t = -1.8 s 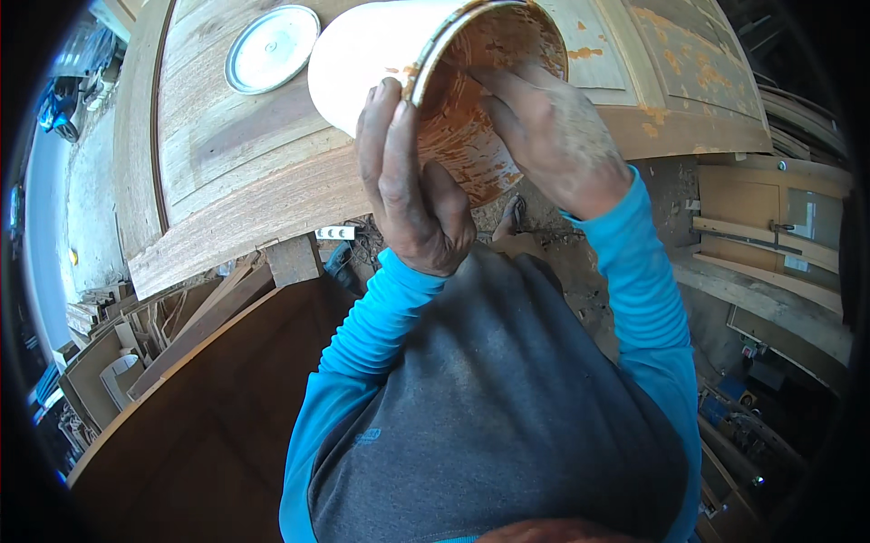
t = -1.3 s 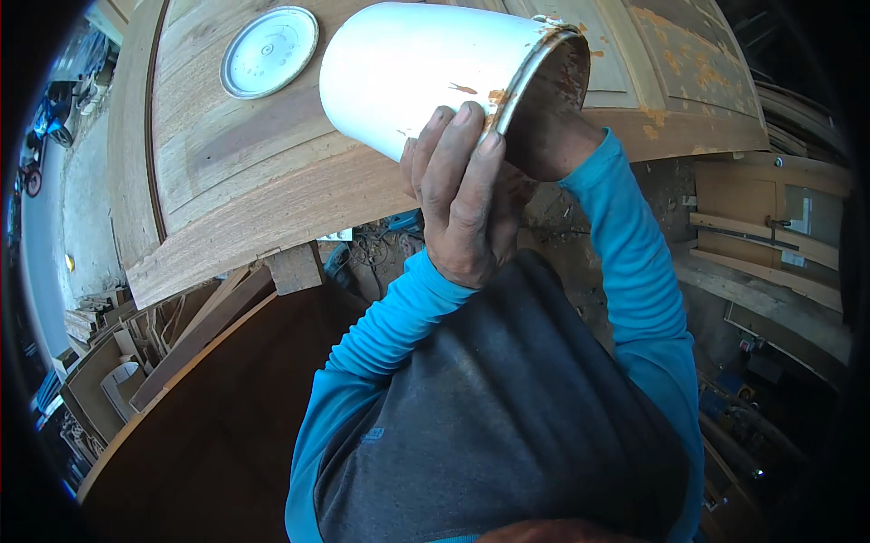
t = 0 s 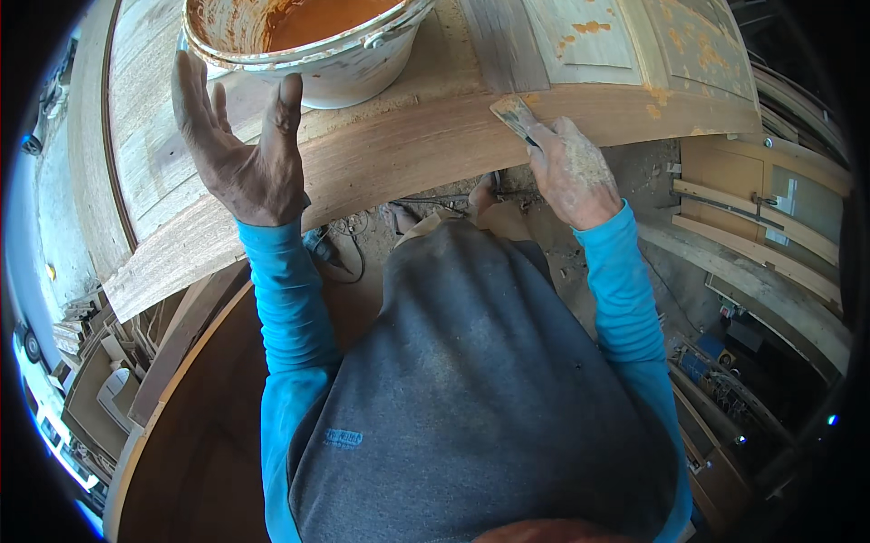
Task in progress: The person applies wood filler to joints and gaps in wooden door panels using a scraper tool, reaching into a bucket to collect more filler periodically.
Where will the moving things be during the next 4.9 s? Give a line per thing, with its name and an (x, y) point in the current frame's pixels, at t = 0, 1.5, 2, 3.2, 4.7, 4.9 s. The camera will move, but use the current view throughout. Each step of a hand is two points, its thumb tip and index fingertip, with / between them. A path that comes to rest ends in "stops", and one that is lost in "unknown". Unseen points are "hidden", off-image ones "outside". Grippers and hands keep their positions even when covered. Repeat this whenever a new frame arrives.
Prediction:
metal putty scraper: (523, 122) (540, 113) (552, 109) (613, 107) (561, 71) (553, 70)
left hand: (300, 83)/(180, 64) (294, 144)/(268, 127) (288, 145)/(264, 130) (261, 227)/(222, 217) (234, 209)/(206, 215) (237, 213)/(207, 216)
right hand: (538, 149)/(532, 120) (550, 144)/(548, 118) (559, 143)/(556, 116) (610, 125)/(604, 92) (584, 78)/(562, 65) (578, 74)/(557, 64)

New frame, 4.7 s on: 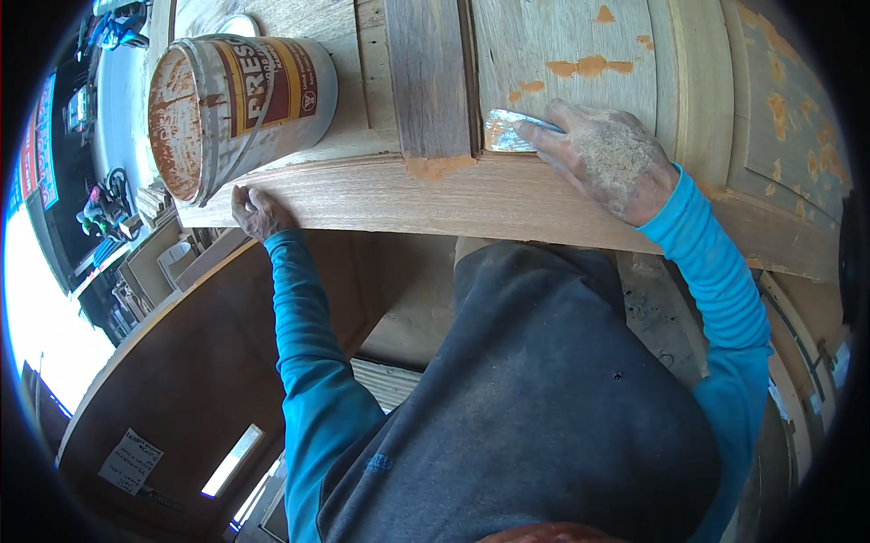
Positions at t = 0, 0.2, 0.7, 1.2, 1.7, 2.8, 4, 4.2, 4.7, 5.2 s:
metal putty scraper: (523, 132) (517, 128) (512, 126) (516, 125) (524, 125) (624, 206) (664, 296) (651, 279) (702, 285) (667, 263)
left hand: (252, 190)/(238, 186) (255, 192)/(239, 186) (257, 191)/(239, 186) (259, 189)/(245, 184) (260, 190)/(244, 187) (256, 183)/(242, 180) (263, 173)/(252, 167) stops
right hand: (558, 147)/(531, 123) (555, 138)/(530, 119) (549, 141)/(527, 120) (562, 142)/(527, 118) (572, 137)/(525, 113) (641, 233)/(624, 200) (658, 324)/(669, 300) (662, 312)/(657, 282) (711, 310)/(710, 282) (678, 291)/(664, 251)

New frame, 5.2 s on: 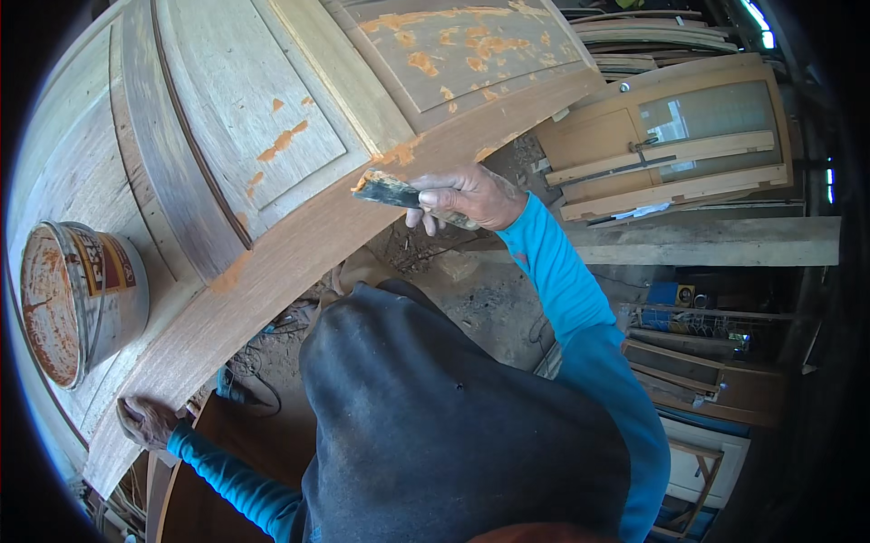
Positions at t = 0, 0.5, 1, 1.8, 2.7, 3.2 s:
metal putty scraper: (401, 195) (314, 147) (255, 142) (247, 161) (242, 170) (240, 168)
right hand: (422, 198)/(396, 194) (334, 147)/(316, 150) (272, 133)/(254, 138) (272, 135)/(250, 150) (270, 147)/(249, 159) (268, 147)/(247, 157)

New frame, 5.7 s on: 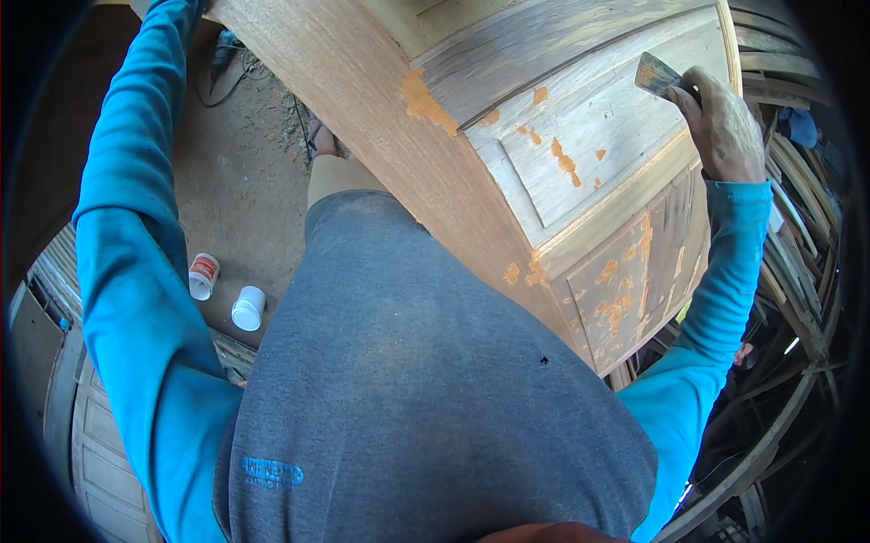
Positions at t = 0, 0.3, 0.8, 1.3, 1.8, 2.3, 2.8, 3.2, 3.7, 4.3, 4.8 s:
metal putty scraper: (666, 80) (636, 134) (624, 107) (629, 116) (625, 117) (588, 87) (623, 106) (596, 98) (604, 91) (600, 115) (590, 189)
right hand: (670, 86)/(682, 80) (636, 151)/(641, 125) (627, 127)/(622, 105) (626, 129)/(610, 117) (613, 128)/(631, 98) (586, 120)/(608, 75) (615, 119)/(632, 98) (586, 126)/(601, 102) (597, 114)/(608, 99) (600, 133)/(598, 116) (581, 205)/(586, 182)

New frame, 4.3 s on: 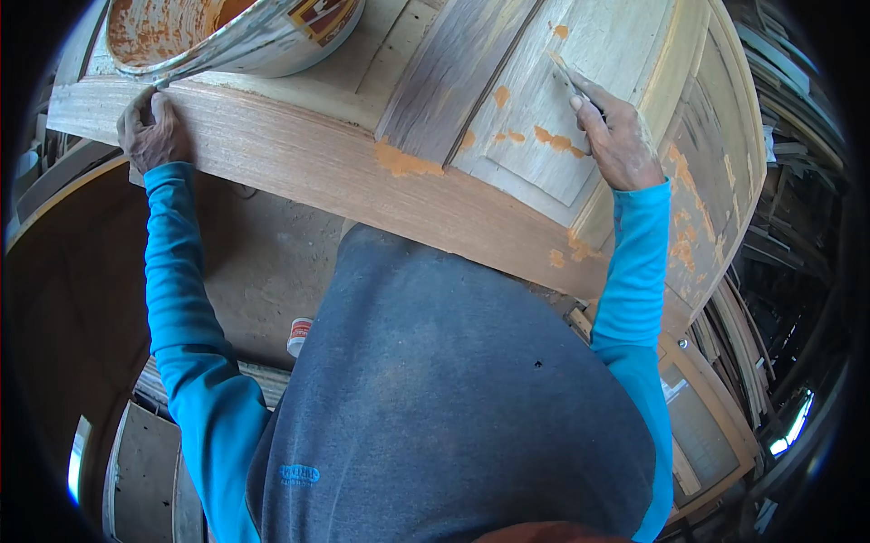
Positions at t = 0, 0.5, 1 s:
metal putty scraper: (571, 81) (596, 156) (591, 149)
right hand: (577, 101)/(572, 81) (591, 177)/(591, 150) (591, 170)/(588, 143)

